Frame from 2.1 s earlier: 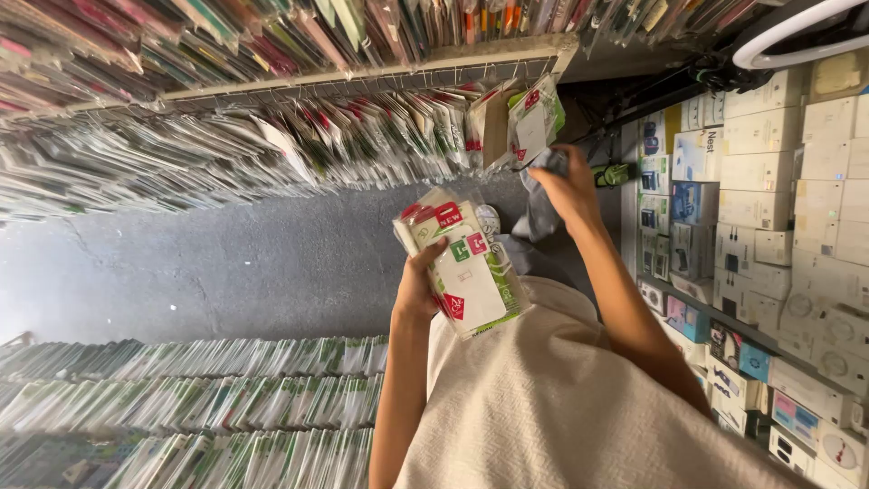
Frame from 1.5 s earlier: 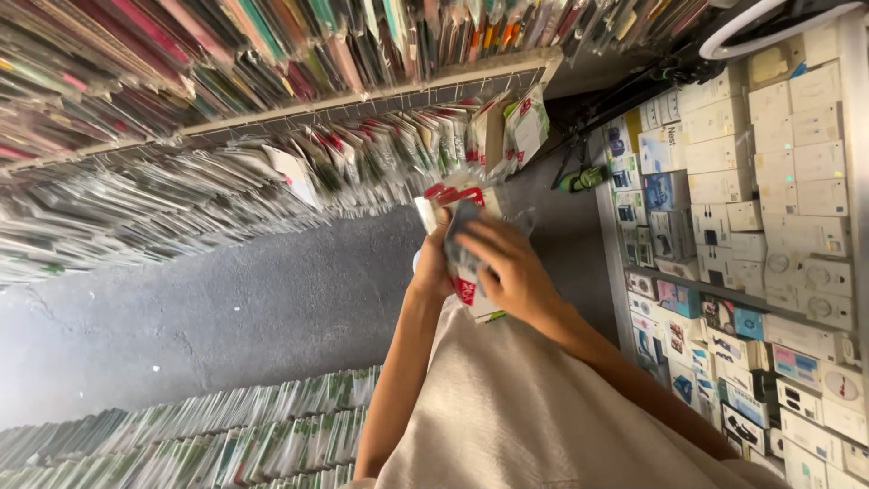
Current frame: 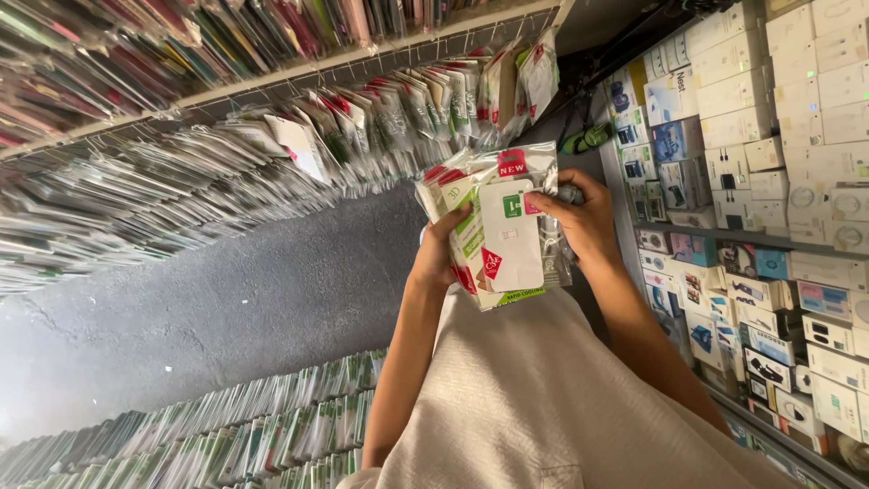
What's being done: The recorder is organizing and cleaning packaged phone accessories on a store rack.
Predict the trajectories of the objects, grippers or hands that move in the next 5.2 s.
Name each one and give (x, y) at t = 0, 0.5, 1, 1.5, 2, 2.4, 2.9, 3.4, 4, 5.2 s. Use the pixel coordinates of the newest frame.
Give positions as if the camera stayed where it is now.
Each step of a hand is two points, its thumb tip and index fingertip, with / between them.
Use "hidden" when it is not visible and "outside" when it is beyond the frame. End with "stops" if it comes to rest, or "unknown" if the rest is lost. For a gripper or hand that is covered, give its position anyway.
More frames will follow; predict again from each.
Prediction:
gray cleaning cloth: (569, 197) (570, 196) (497, 172) (572, 232) (551, 194) (494, 222) (467, 183) (552, 193) (606, 134) (596, 61)
stack of packaged phone accessories: (468, 228) (477, 229) (470, 224) (467, 236) (475, 233) (469, 240) (455, 230) (496, 238) (512, 201) (519, 205)
clear protector packet with green and pink stickers: (516, 224) (522, 221) (500, 222) (501, 224) (532, 185) (466, 226) (456, 221) (506, 222) (557, 165) (545, 47)
green and white case package: hidden hidden hidden hidden (484, 239) (484, 264) (470, 255) (511, 259) (535, 216) (533, 208)
left hand: (466, 212)/(462, 205) (476, 213)/(472, 202) (470, 209)/(465, 196) (462, 215)/(455, 206) (464, 210)/(455, 201) (458, 216)/(459, 211) (435, 204)/(452, 202) (492, 205)/(493, 206) (517, 191)/(505, 182) (507, 198)/(504, 196)
right hand: (521, 199)/(539, 188) (531, 194)/(545, 188) (484, 212)/(488, 179) (543, 197)/(536, 189) (539, 210)/(543, 183) (478, 227)/(479, 192) (472, 218)/(440, 189) (511, 210)/(527, 186) (573, 152)/(582, 132) (548, 55)/(539, 44)

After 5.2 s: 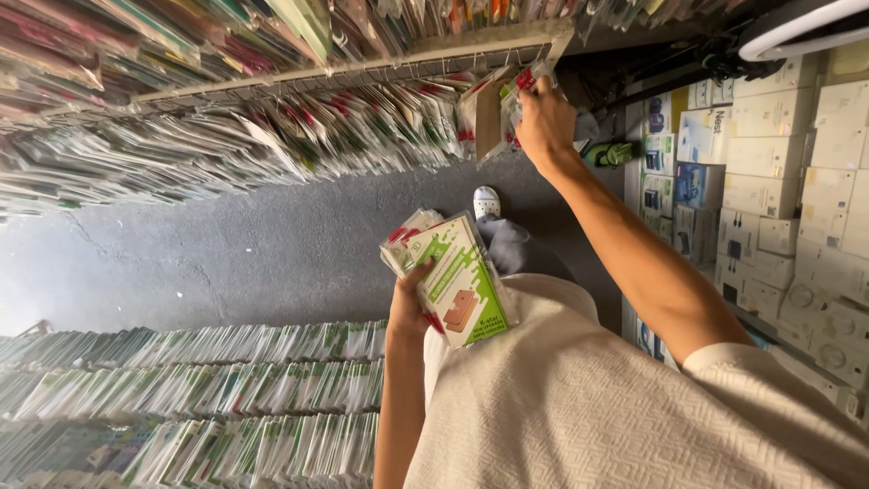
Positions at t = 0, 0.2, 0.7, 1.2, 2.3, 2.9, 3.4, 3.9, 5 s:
gray cleaning cloth: (584, 128) (585, 145) (517, 207) (510, 210) (626, 282) (594, 256) (562, 226) (589, 273) (597, 107)
stack of packaged phone accessories: (445, 274) (447, 272) (473, 256) (490, 240) (497, 246) (501, 245) (498, 239) (494, 230) (480, 267)
clear protector packet with green and pink stickers: (532, 98) (546, 107) (557, 108) (557, 108) (557, 108) (557, 108) (557, 108) (557, 108) hidden
green and white case package: (459, 281) (460, 279) (484, 270) (505, 246) (566, 253) (533, 255) (536, 238) (529, 240) (548, 99)
green and white case package: hidden hidden hidden hidden (505, 234) hidden hidden (484, 207) (491, 274)
left hand: (430, 267)/(436, 258) (434, 265)/(437, 252) (465, 229)/(464, 217) (471, 202)/(488, 207) (508, 235)/(507, 221) (511, 237)/(506, 224) (508, 231)/(503, 220) (499, 216)/(489, 205) (465, 255)/(466, 245)
right hand: (532, 109)/(524, 94) (524, 138)/(525, 110) (488, 245)/(466, 213) (515, 257)/(497, 225) (590, 247)/(602, 244) (569, 244)/(571, 217) (520, 266)/(510, 229) (596, 253)/(580, 242) (544, 110)/(549, 93)

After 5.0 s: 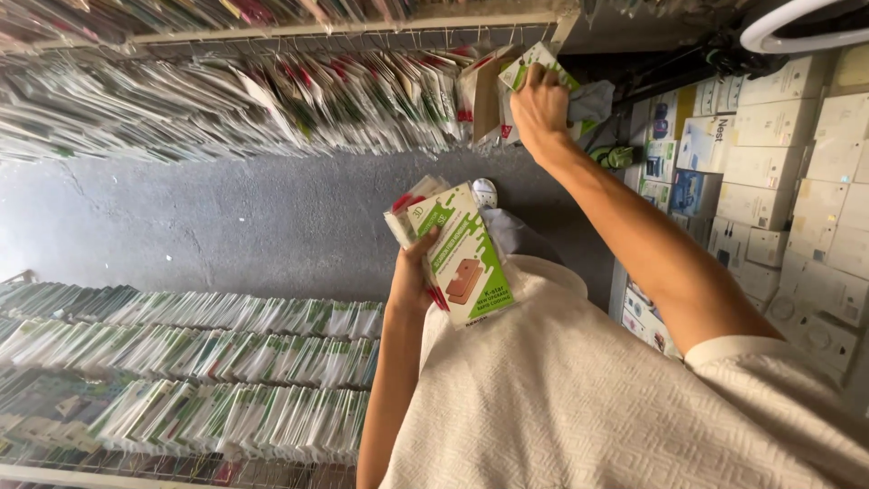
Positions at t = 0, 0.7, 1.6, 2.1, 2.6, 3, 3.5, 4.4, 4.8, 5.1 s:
gray cleaning cloth: (591, 102) (461, 217) (322, 260) (361, 291) (352, 306) (356, 303) (321, 268) (333, 271) (392, 309) (398, 272)
stack of packaged phone accessories: (451, 249) (449, 252) (343, 261) (327, 262) (325, 275) (316, 275) (320, 258) (327, 239) (324, 238) (328, 250)
green and white case package: (543, 90) (517, 108) stops
green and white case package: (462, 257) (461, 261) (355, 275) (325, 286) (328, 298) (322, 294) (324, 264) (340, 239) (348, 250) (357, 262)
green and white case package: hidden hidden hidden hidden hidden hidden hidden hidden (314, 244) (328, 259)
left hand: (436, 235)/(440, 226) (445, 228)/(446, 219) (325, 227)/(343, 221) (312, 237)/(343, 235) (311, 264)/(337, 256) (305, 264)/(328, 261) (313, 238)/(339, 243) (311, 227)/(329, 227) (310, 222)/(330, 221) (316, 232)/(338, 234)
right hand: (537, 101)/(543, 83) (456, 242)/(448, 215) (324, 310)/(296, 279) (318, 291)/(344, 272) (308, 304)/(336, 291) (316, 298)/(338, 289) (318, 275)/(317, 238) (303, 295)/(287, 256) (391, 285)/(375, 277) (355, 267)/(388, 241)

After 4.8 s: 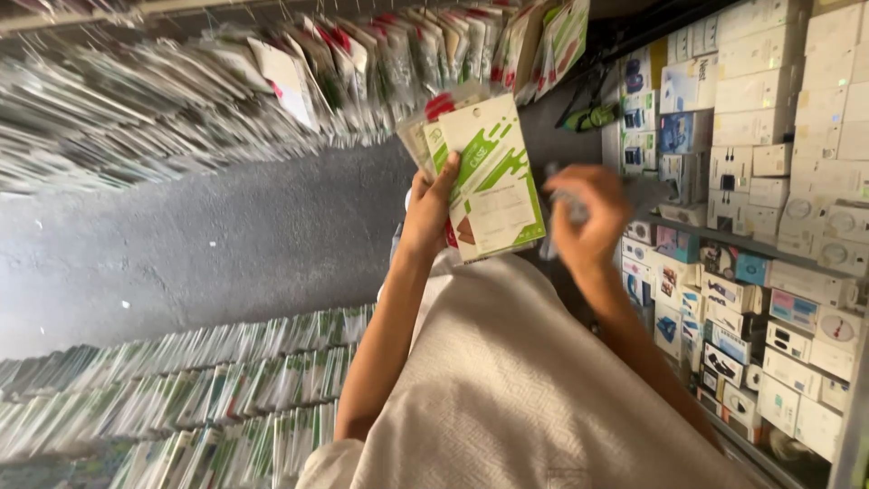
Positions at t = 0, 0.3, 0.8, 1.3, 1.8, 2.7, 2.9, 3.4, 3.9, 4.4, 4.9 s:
gray cleaning cloth: (570, 213) (577, 170) (633, 73) (628, 39) (623, 34) (467, 138) (461, 143) (445, 192) (471, 156) (516, 212) (520, 220)
stack of packaged phone accessories: (459, 174) (468, 183) (483, 166) (492, 161) (485, 161) (464, 196) (454, 200) (443, 184) (447, 183) (456, 190) (455, 196)
green and white case package: (493, 177) (521, 178) (617, 75) (565, 21) (561, 23) (549, 39) stops
green and white case package: (448, 183) (469, 193) (490, 173) (499, 167) (493, 167) (472, 204) (463, 210) (452, 192) (455, 190) (467, 197) (466, 205)
left hand: (455, 154)/(453, 159) (463, 163)/(469, 168) (467, 143)/(472, 151) (464, 149)/(471, 151) (459, 147)/(466, 151) (444, 165)/(458, 177) (435, 171)/(456, 180) (402, 157)/(433, 159) (409, 152)/(436, 152) (424, 163)/(450, 165) (422, 170)/(452, 172)
right hand: (559, 193)/(545, 187) (527, 179)/(552, 147) (618, 79)/(627, 51) (574, 24)/outside (564, 34)/(558, 2) (468, 163)/(454, 127) (468, 182)/(439, 140) (443, 222)/(435, 145) (473, 176)/(444, 141) (479, 223)/(496, 182) (490, 214)/(500, 197)

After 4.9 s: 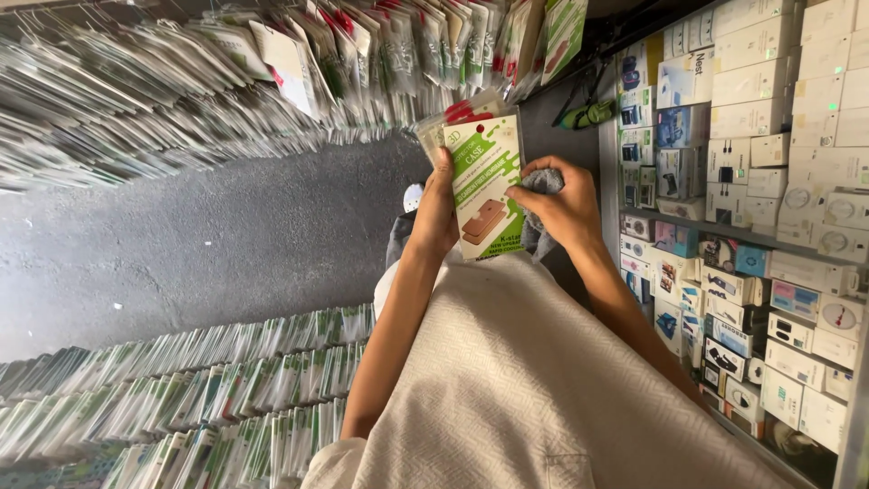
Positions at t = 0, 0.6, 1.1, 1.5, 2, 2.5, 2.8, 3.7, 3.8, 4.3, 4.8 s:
gray cleaning cloth: (540, 201) (554, 206) (558, 192) (507, 155) (529, 208) (554, 180) (601, 147) (631, 11) (623, 16) (613, 38) (629, 77)
stack of packaged phone accessories: (475, 177) (466, 180) (473, 179) (487, 191) (457, 190) (484, 184) (520, 159) (549, 153) (551, 151) (563, 147) (579, 149)
green and white case package: (486, 186) (502, 179) (496, 162) (500, 188) (468, 180) (503, 180) (552, 151) outside outside (569, 13) (601, 6)
clear protector packet with red NEW label: hidden hidden hidden hidden hidden hidden hidden (568, 163) (569, 161) (581, 157) (590, 158)
left hand: (444, 149)/(472, 153) (458, 157)/(474, 161) (454, 158)/(466, 159) (477, 165)/(485, 175) (430, 165)/(445, 165) (465, 162)/(474, 171) (489, 145)/(502, 153) (523, 136)/(525, 144) (524, 135)/(525, 142) (537, 129)/(544, 138) (566, 114)/(567, 129)
right hand: (510, 195)/(521, 178) (523, 183)/(534, 175) (477, 201)/(485, 156) (498, 151)/(504, 119) (513, 228)/(474, 209) (519, 189)/(537, 160) (565, 160)/(577, 141) (577, 8)/outside (569, 22)/(569, 14) (559, 51)/(570, 20) (628, 89)/(631, 50)

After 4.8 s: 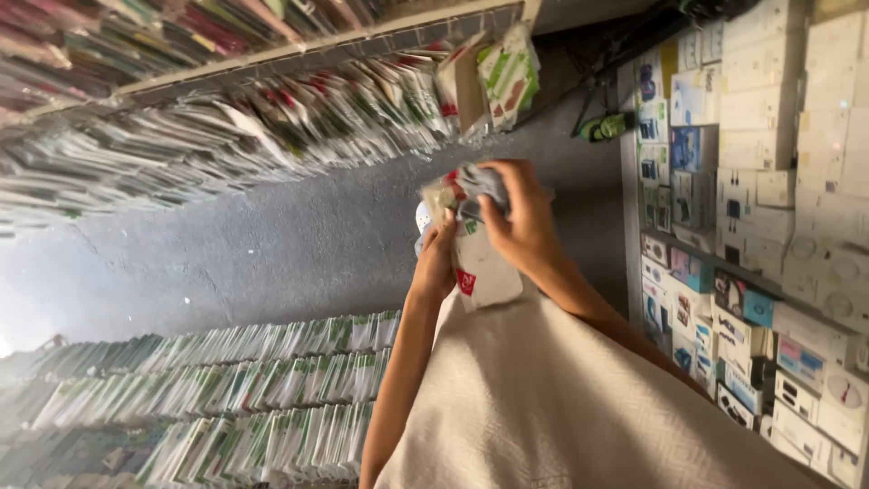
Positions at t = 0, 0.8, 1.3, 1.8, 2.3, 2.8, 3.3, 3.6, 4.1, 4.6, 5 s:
gray cleaning cloth: (482, 190) (505, 260) (512, 168) (553, 191) (625, 160) (646, 147) (553, 201) (531, 205) (511, 245) (575, 173) (604, 191)
stack of packaged phone accessories: (472, 238) (450, 193) (482, 204) (490, 211) (482, 203) (500, 200) (503, 201) (499, 205) (500, 179) (494, 176) (487, 178)
clear protector packet with red NEW label: (485, 247) (450, 204) (489, 204) (501, 219) (569, 178) (580, 167) (534, 192) (521, 210) (499, 185) (508, 185) (531, 179)
left hand: (452, 206)/(466, 213) (382, 186)/(424, 168) (427, 182)/(472, 176) (445, 188)/(477, 185) (463, 193)/(472, 193) (489, 180)/(497, 179) (490, 181)/(500, 180) (483, 192)/(494, 194) (444, 163)/(469, 156) (460, 166)/(473, 163) (462, 172)/(475, 172)
right hand: (486, 200)/(479, 165) (482, 299)/(442, 282) (526, 167)/(510, 129) (517, 212)/(539, 182) (582, 173)/(596, 157) (597, 154)/(617, 151) (540, 206)/(533, 178) (503, 224)/(501, 188) (531, 252)/(496, 243) (539, 194)/(553, 162) (558, 182)/(564, 162)

